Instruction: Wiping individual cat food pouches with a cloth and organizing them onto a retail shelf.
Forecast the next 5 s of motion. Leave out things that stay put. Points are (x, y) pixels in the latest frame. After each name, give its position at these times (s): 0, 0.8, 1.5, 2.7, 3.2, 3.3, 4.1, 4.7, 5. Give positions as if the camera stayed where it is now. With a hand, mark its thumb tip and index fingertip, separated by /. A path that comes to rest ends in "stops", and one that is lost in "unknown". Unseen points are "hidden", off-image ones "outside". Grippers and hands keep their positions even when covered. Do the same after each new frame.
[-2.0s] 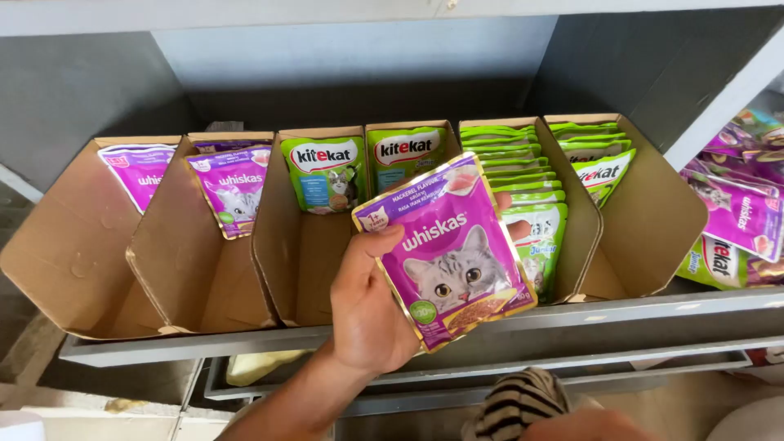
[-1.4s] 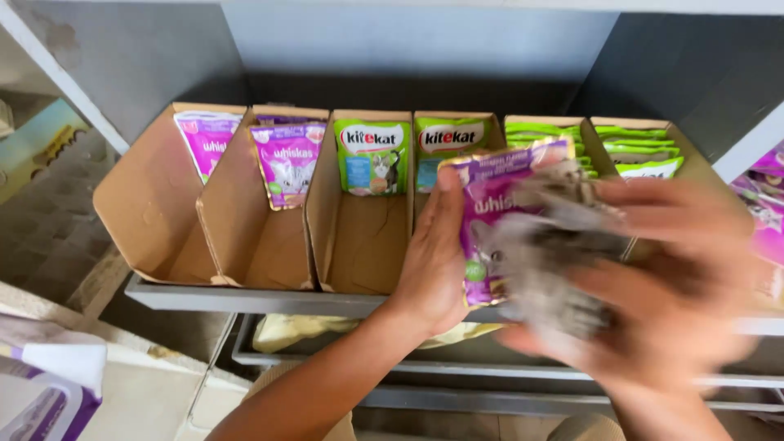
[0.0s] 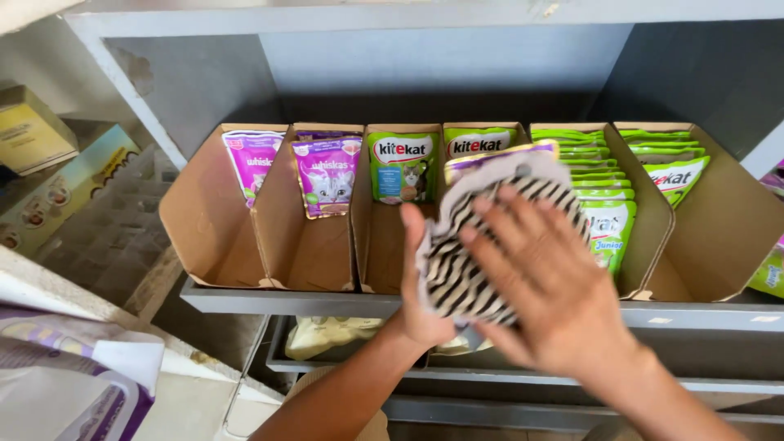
purple gold-edged Whiskas pouch: (502, 214) (506, 232) (506, 222) (506, 224) (503, 226) (508, 231) (499, 242) (502, 226) (513, 222)
black and white striped cloth: (496, 245) (528, 217) (499, 249) (511, 221) (489, 258) (508, 223) (495, 250) (494, 244) (511, 223)
left hand: (404, 220)/(491, 198) (411, 205)/(515, 183) (411, 205)/(501, 186) (406, 199)/(510, 182) (408, 210)/(492, 191) (407, 207)/(497, 184) (413, 215)/(503, 195) (406, 207)/(498, 201) (424, 214)/(518, 199)
right hand: (466, 306)/(480, 218) (491, 260)/(521, 182) (465, 294)/(478, 213) (484, 270)/(502, 194) (459, 297)/(478, 219) (475, 272)/(496, 197) (469, 283)/(484, 208) (465, 289)/(476, 214) (487, 267)/(501, 189)

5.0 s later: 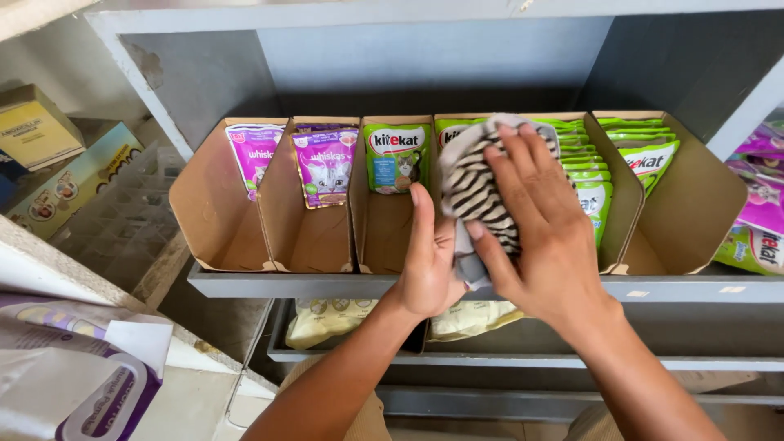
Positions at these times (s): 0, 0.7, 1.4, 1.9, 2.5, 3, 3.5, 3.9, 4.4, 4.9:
purple gold-edged Whiskas pouch: (496, 196) (492, 198) (472, 183) (475, 191) (465, 194) (471, 179) (468, 192) (454, 193) (493, 206) (490, 213)
black and white striped cloth: (492, 194) (488, 197) (483, 262) (489, 284) (503, 260) (483, 275) (484, 285) (499, 265) (479, 220) (484, 217)
left hand: (412, 190)/(501, 175) (411, 184)/(497, 167) (429, 181)/(460, 155) (432, 172)/(487, 148) (430, 174)/(486, 149) (430, 171)/(477, 150) (424, 178)/(464, 161) (420, 172)/(482, 145) (410, 176)/(487, 169) (401, 178)/(496, 166)
right hand: (470, 236)/(482, 161) (456, 242)/(473, 164) (462, 313)/(466, 242) (472, 326)/(476, 255) (483, 322)/(485, 249) (471, 327)/(463, 255) (484, 329)/(466, 265) (490, 315)/(482, 248) (452, 278)/(455, 207) (453, 262)/(466, 189)

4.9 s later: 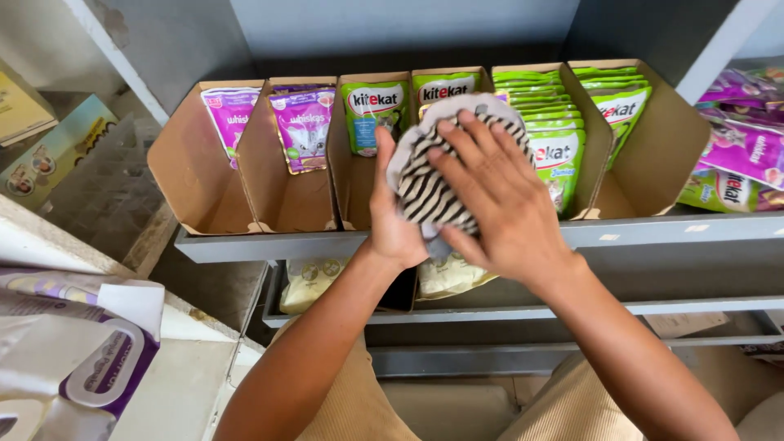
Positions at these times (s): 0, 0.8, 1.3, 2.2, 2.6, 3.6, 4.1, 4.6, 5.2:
purple gold-edged Whiskas pouch: (463, 169) (452, 157) (450, 168) (461, 160) (449, 155) (434, 154) (429, 149) (433, 155) (444, 155)
black and white striped cloth: (456, 172) (447, 157) (478, 142) (461, 154) (441, 165) (473, 213) (461, 236) (462, 241) (443, 194)
left hand: (376, 139)/(467, 123) (364, 145)/(458, 119) (368, 145)/(478, 129) (358, 149)/(456, 131) (362, 141)/(450, 125) (395, 140)/(447, 114) (384, 132)/(449, 97) (384, 131)/(447, 97) (370, 141)/(446, 129)
right hand: (429, 217)/(438, 145) (429, 197)/(433, 127) (458, 181)/(470, 116) (430, 198)/(445, 128) (413, 206)/(426, 138) (454, 265)/(452, 196) (450, 280)/(442, 213) (456, 281)/(445, 218) (448, 244)/(447, 176)

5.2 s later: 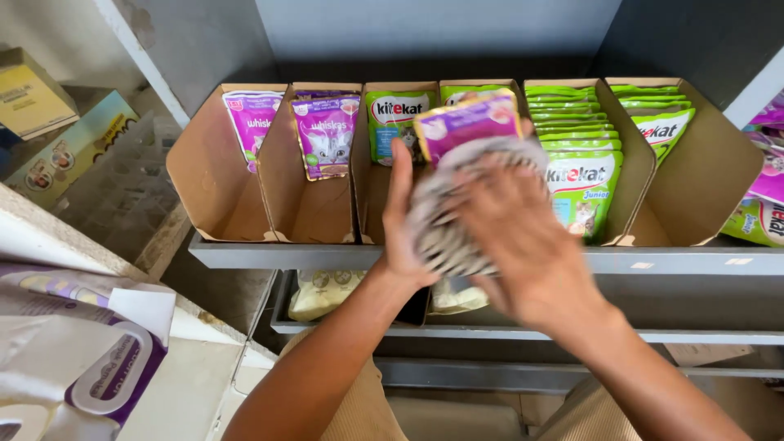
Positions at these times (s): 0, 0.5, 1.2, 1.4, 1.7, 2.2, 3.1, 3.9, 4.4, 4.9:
purple gold-edged Whiskas pouch: (474, 165) (475, 172) (471, 167) (501, 165) (493, 186) (483, 188) (450, 163) (445, 166) (433, 176) (472, 185)
black and white striped cloth: (472, 208) (496, 167) (488, 192) (547, 213) (569, 214) (494, 169) (491, 207) (508, 221) (506, 221) (478, 210)
left hand: (394, 149)/(477, 138) (368, 155)/(486, 137) (413, 170)/(485, 129) (464, 170)/(442, 102) (435, 149)/(496, 134) (394, 163)/(490, 139) (407, 155)/(464, 101) (401, 144)/(483, 109) (385, 139)/(439, 87) (381, 159)/(476, 124)
right hand: (474, 261)/(479, 190) (468, 222)/(476, 145) (453, 226)/(495, 129) (524, 198)/(522, 203) (553, 198)/(551, 218) (463, 227)/(480, 142) (466, 269)/(473, 194) (498, 275)/(499, 202) (514, 256)/(514, 195) (449, 257)/(469, 174)

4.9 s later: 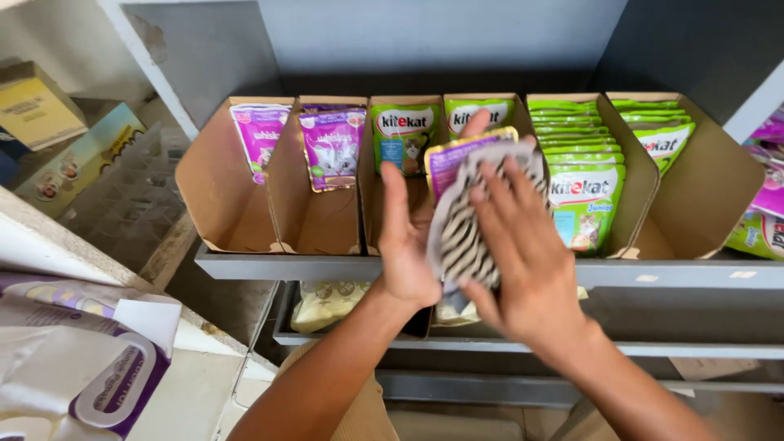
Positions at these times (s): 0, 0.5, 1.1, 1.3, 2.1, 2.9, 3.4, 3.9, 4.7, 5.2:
purple gold-edged Whiskas pouch: (478, 196) (487, 205) (489, 181) (491, 177) (297, 81) (306, 146) (333, 155) (345, 155) (332, 147) (335, 114)
black and white striped cloth: (484, 220) (490, 213) (502, 273) (505, 265) (400, 295) (401, 286) (385, 280) (385, 283) (381, 280) (464, 348)
left hand: (388, 170)/(482, 136) (398, 169)/(497, 124) (414, 165)/(457, 83) (446, 159)/(424, 68) (266, 69)/(258, 62) (344, 171)/(350, 146) (357, 215)/(362, 204) (379, 201)/(365, 169) (364, 192)/(349, 146) (354, 227)/(356, 208)
right hand: (455, 267)/(475, 185) (466, 257)/(482, 178) (479, 258)/(491, 227) (504, 242)/(505, 249) (408, 308)/(397, 230) (404, 301)/(401, 247) (407, 297)/(374, 234) (406, 300)/(373, 237) (402, 297)/(371, 233) (463, 361)/(466, 318)

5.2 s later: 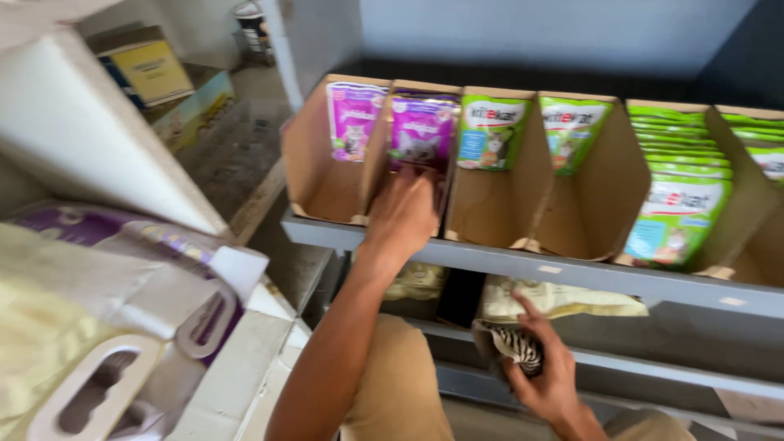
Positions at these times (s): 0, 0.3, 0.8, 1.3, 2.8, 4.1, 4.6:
black and white striped cloth: (512, 349) (512, 357) (512, 365) (519, 360) (661, 431) (719, 308) (729, 300)
purple Whiskas kitten pouch: hidden outside outside outside (675, 154) (678, 244) (695, 238)
left hand: (420, 217)/(423, 199) (392, 227)/(391, 214) outside outside (647, 185)/(694, 126) unknown
right hand: (509, 361)/(518, 320) (532, 379)/(514, 374) (511, 377)/(507, 372) (521, 366)/(512, 362) outside (701, 286)/(710, 296) (716, 282)/(725, 290)

